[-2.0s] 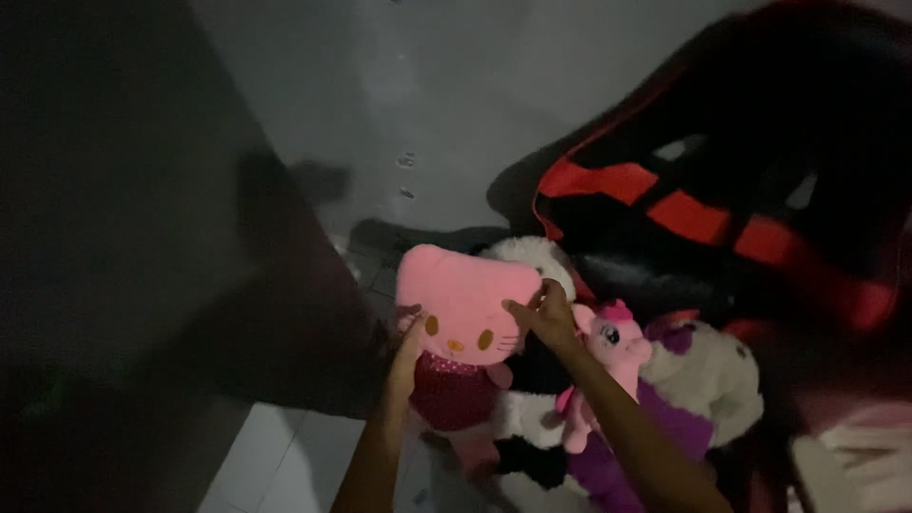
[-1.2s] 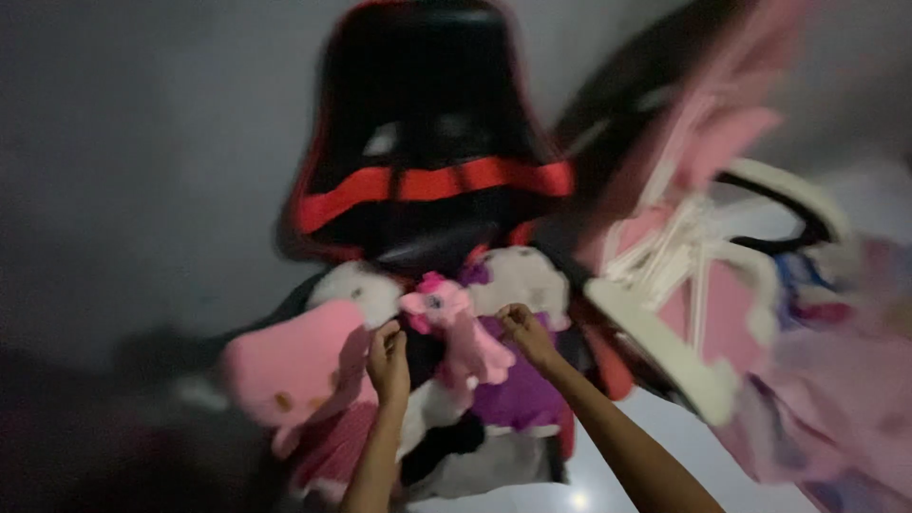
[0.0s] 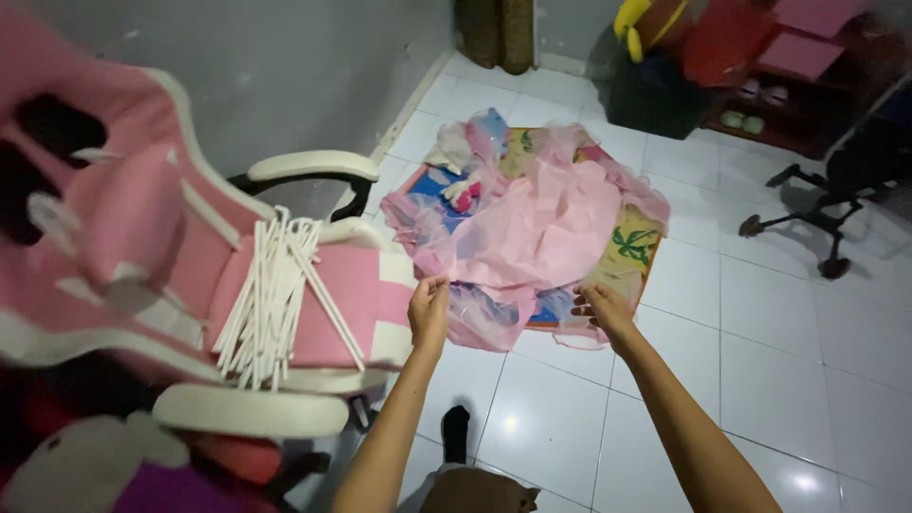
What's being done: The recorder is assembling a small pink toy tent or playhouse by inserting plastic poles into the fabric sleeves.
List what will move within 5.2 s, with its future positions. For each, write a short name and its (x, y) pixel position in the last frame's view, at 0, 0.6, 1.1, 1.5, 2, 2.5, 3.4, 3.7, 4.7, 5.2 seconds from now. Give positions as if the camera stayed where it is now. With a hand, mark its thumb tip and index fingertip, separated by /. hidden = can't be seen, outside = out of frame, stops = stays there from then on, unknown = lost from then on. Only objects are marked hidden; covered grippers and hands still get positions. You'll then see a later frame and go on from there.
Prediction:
magenta and white plush pony: (462, 194) (462, 194) (462, 194) (462, 194) (462, 194) (462, 194) (462, 194) (478, 183) (467, 92) (438, 109)
left hand: (446, 282)/(446, 278) (463, 187)/(462, 186) (477, 154)/(475, 154) (493, 141)/(490, 141) (494, 112)/(493, 118) (461, 133)/(461, 136) (457, 153)/(457, 157) (448, 151)/(448, 154) (457, 90)/(456, 95) (418, 112)/(411, 110)
right hand: (583, 287)/(575, 292) (566, 193)/(558, 199) (571, 153)/(565, 161) (578, 130)/(573, 136) (564, 120)/(561, 127) (514, 142)/(513, 148) (494, 181)/(498, 185) (477, 172)/(476, 168) (487, 64)/(485, 71) (453, 79)/(451, 87)

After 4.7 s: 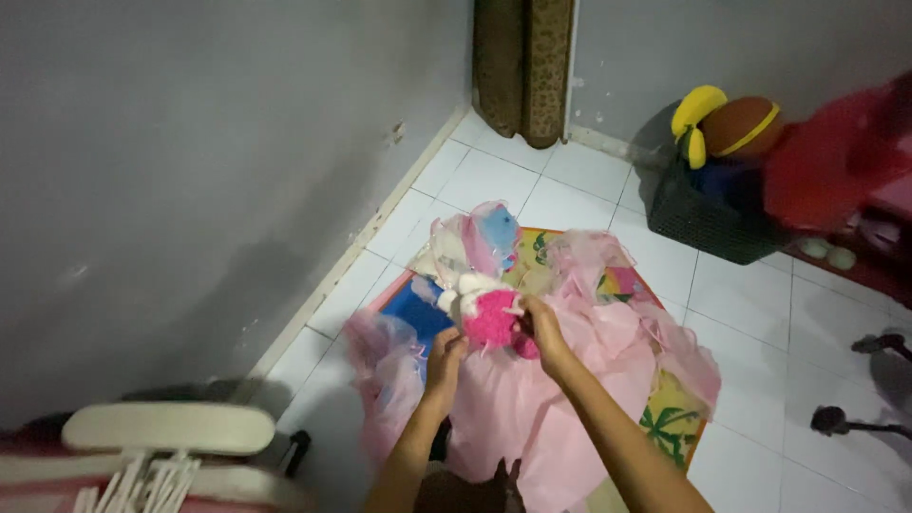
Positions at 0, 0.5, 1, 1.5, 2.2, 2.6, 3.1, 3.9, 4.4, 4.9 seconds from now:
magenta and white plush pony: (489, 313) (410, 413) outside outside outside outside outside outside outside hidden
left hand: (463, 339)/(464, 336) (359, 450)/(353, 426) outside outside outside outside outside outside outside (378, 494)/(388, 469)
right hand: (524, 299)/(521, 310) (436, 396)/(431, 409) outside outside outside outside outside outside outside outside

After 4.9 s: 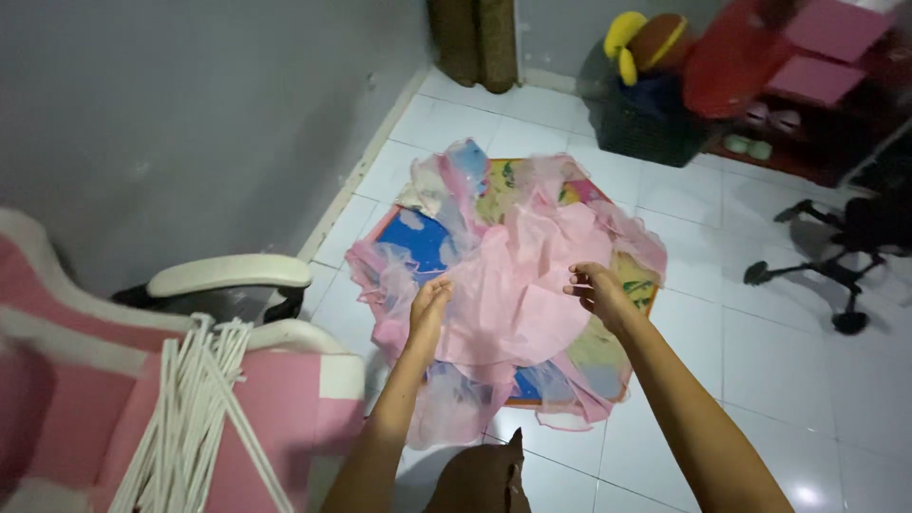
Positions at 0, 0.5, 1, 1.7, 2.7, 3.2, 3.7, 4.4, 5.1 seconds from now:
left hand: (448, 286)/(449, 278) (470, 222)/(473, 218) (532, 204)/(534, 201) (627, 179)/(621, 176) (565, 96)/(564, 95) (528, 67)/(522, 70) (509, 62)/(501, 69) (471, 90)/(467, 98) (431, 160)/(428, 161)
right hand: (580, 265)/(574, 269) (606, 229)/(600, 238) (657, 207)/(652, 212) (748, 157)/(739, 162) (635, 54)/(631, 61) (565, 16)/(565, 23) (529, 29)/(528, 36) (478, 70)/(479, 77) (441, 155)/(443, 160)

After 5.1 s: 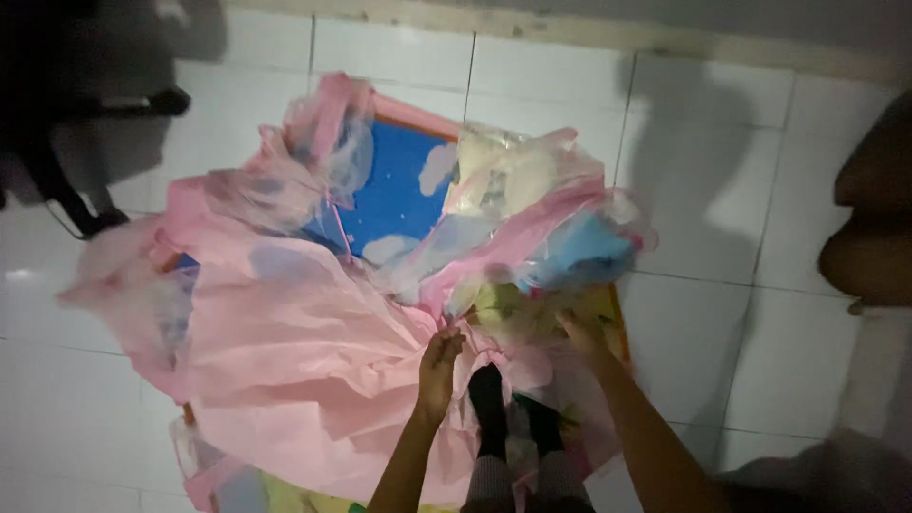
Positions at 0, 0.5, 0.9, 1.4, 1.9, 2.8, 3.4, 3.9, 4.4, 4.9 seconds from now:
blue unicorn plush: (581, 252) (581, 252) (574, 278) (461, 288) (388, 346) (164, 295) (131, 177) (200, 165) (230, 143) (282, 139)
white pillow in plastic wrap: (506, 174) (506, 174) (506, 174) (506, 174) (506, 174) (506, 174) (506, 174) (506, 174) (412, 166) (426, 173)
left hand: (455, 342)/(459, 331) (460, 312)/(464, 305) (440, 324)/(444, 317) (438, 354)/(415, 335) (368, 463)/(332, 415) (119, 371)/(37, 370) (23, 166)/outside (156, 141)/(152, 150) (199, 126)/(192, 121) (262, 120)/(260, 121)
right hand: (557, 309)/(555, 313) (532, 301)/(527, 311) (525, 300)/(522, 305) (480, 290)/(478, 288) (391, 392)/(414, 409) (0, 343)/(47, 365) (155, 50)/(176, 73) (312, 99)/(318, 101) (329, 120)/(341, 110) (346, 109)/(359, 83)

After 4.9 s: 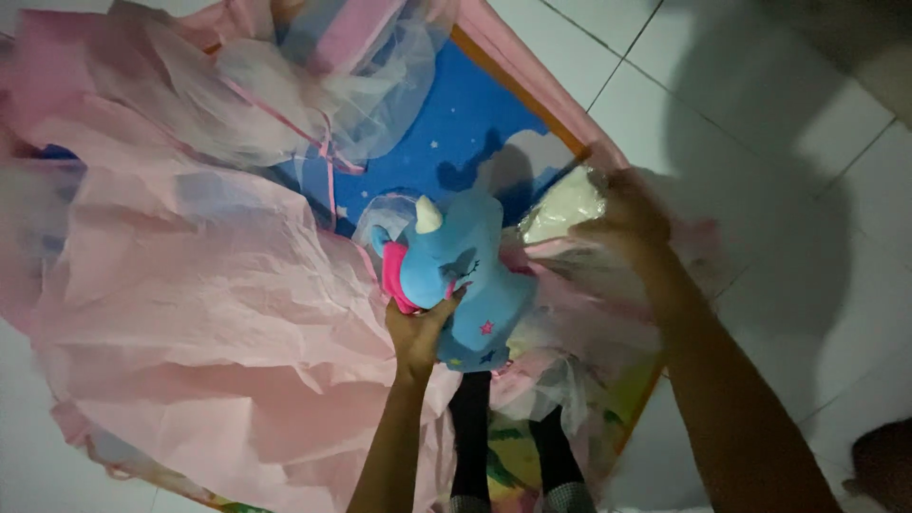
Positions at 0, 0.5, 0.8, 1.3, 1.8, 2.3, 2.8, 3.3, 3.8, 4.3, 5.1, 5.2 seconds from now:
blue unicorn plush: (463, 282) (273, 382) outside outside outside outside outside outside outside outside outside outside
white pillow in plastic wrap: (567, 207) (256, 262) outside outside outside outside outside outside outside outside outside outside
left hand: (460, 293)/(444, 273) (264, 396)/(256, 372) outside outside outside outside outside outside outside outside outside outside
right hand: (573, 233)/(596, 177) (394, 224)/(421, 189) (291, 318)/(344, 278) outside outside outside outside outside outside outside outside outside

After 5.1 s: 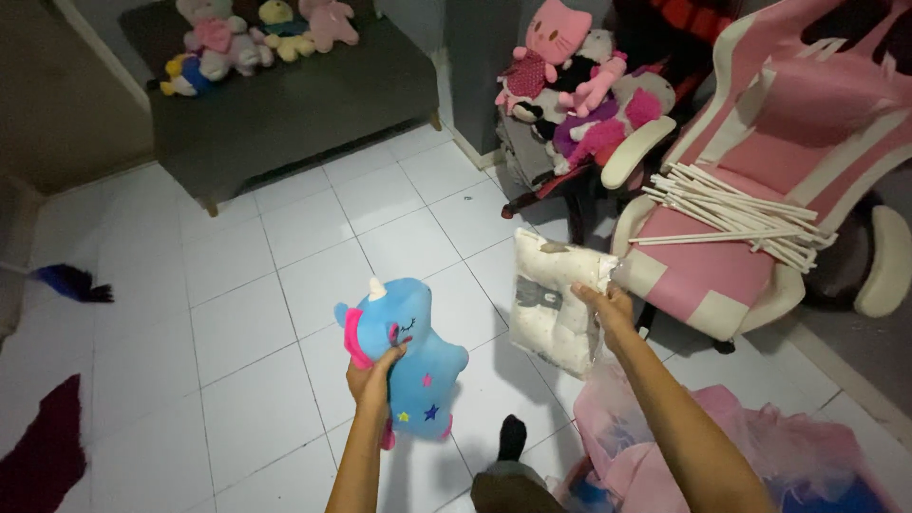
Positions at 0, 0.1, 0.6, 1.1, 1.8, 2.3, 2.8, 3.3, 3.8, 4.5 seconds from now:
blue unicorn plush: (406, 356) (418, 331) (472, 202) (478, 135) (477, 58) (491, 43) (534, 57) (552, 16) (550, 31) (522, 23)
white pillow in plastic wrap: (561, 299) (566, 280) (593, 173) (585, 125) (571, 43) (591, 13) outside stops
left hand: (402, 347)/(384, 337) (415, 320)/(397, 310) (470, 194)/(453, 191) (476, 128)/(468, 126) (478, 61)/(475, 60) (490, 45)/(488, 47) (527, 61)/(534, 67) (555, 29)/(548, 11) (546, 50)/(547, 43) (579, 55)/(583, 58)
right hand: (578, 289)/(583, 282) (581, 268)/(587, 264) (610, 182)/(616, 186) (607, 136)/(616, 145) (604, 68)/(607, 79) (623, 34)/(624, 45) (574, 46)/(593, 39) (562, 45)/(575, 50) (572, 64)/(580, 62) (609, 82)/(613, 88)

